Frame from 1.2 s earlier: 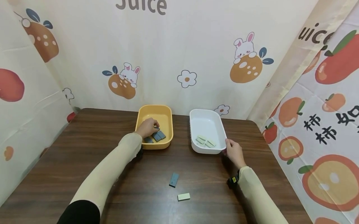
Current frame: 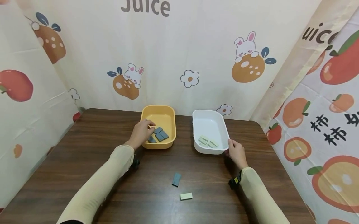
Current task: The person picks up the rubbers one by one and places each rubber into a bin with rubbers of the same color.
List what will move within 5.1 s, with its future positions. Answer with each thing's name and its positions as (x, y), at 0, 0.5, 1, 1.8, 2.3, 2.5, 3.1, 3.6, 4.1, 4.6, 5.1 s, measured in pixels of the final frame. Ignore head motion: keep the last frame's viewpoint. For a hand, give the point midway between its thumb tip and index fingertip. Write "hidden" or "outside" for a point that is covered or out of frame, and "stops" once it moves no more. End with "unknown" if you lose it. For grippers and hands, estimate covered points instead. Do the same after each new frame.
left hand: (154, 127) (152, 128) (147, 129) (140, 129) stops
right hand: (229, 141) (229, 142) (229, 141) (230, 141) (229, 142) (231, 141) (231, 140) (208, 161) (194, 181) (185, 198) (183, 203)

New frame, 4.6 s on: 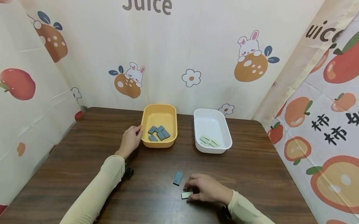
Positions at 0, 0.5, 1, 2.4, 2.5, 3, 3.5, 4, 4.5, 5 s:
pale green rubber: (187, 195) (187, 195) (188, 193) (193, 177) (193, 176) (199, 164) (202, 157) (210, 146) (216, 139) (219, 134)
right hand: (186, 197) (184, 201) (186, 197) (191, 181) (192, 178) (198, 167) (202, 159) (210, 148) (216, 141) (220, 135)

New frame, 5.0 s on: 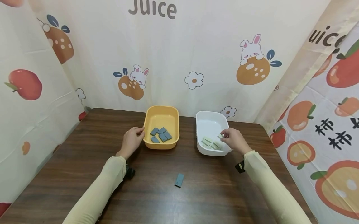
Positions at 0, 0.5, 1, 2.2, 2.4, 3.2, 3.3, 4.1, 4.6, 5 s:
right hand: (222, 138) (222, 137) (219, 137) (218, 136) (220, 136) (231, 137) (233, 137) (232, 144) stops

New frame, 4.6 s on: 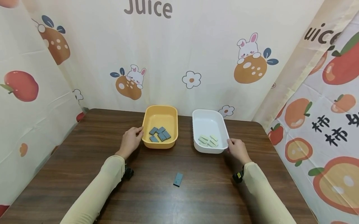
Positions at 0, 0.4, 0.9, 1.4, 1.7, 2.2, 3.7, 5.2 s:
blue-gray rubber: (178, 179) (178, 179) (178, 179) (178, 179) (178, 179) (178, 179) (178, 180) (175, 155)
left hand: (142, 130) (142, 130) (149, 133) (160, 139) (168, 147) (178, 163) (180, 187) (177, 159)

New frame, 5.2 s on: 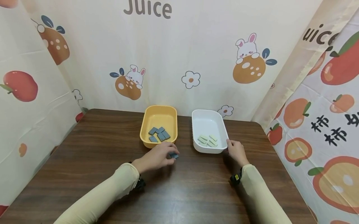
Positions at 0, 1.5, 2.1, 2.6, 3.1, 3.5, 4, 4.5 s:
blue-gray rubber: (174, 156) (168, 122) (165, 115) (169, 116) (169, 117) (168, 123) stops
left hand: (177, 159) (170, 124) (167, 118) (170, 119) (170, 121) (170, 125) (169, 120) (165, 116)

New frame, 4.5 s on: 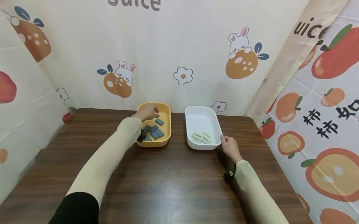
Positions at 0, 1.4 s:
left hand: (157, 114) (138, 122)

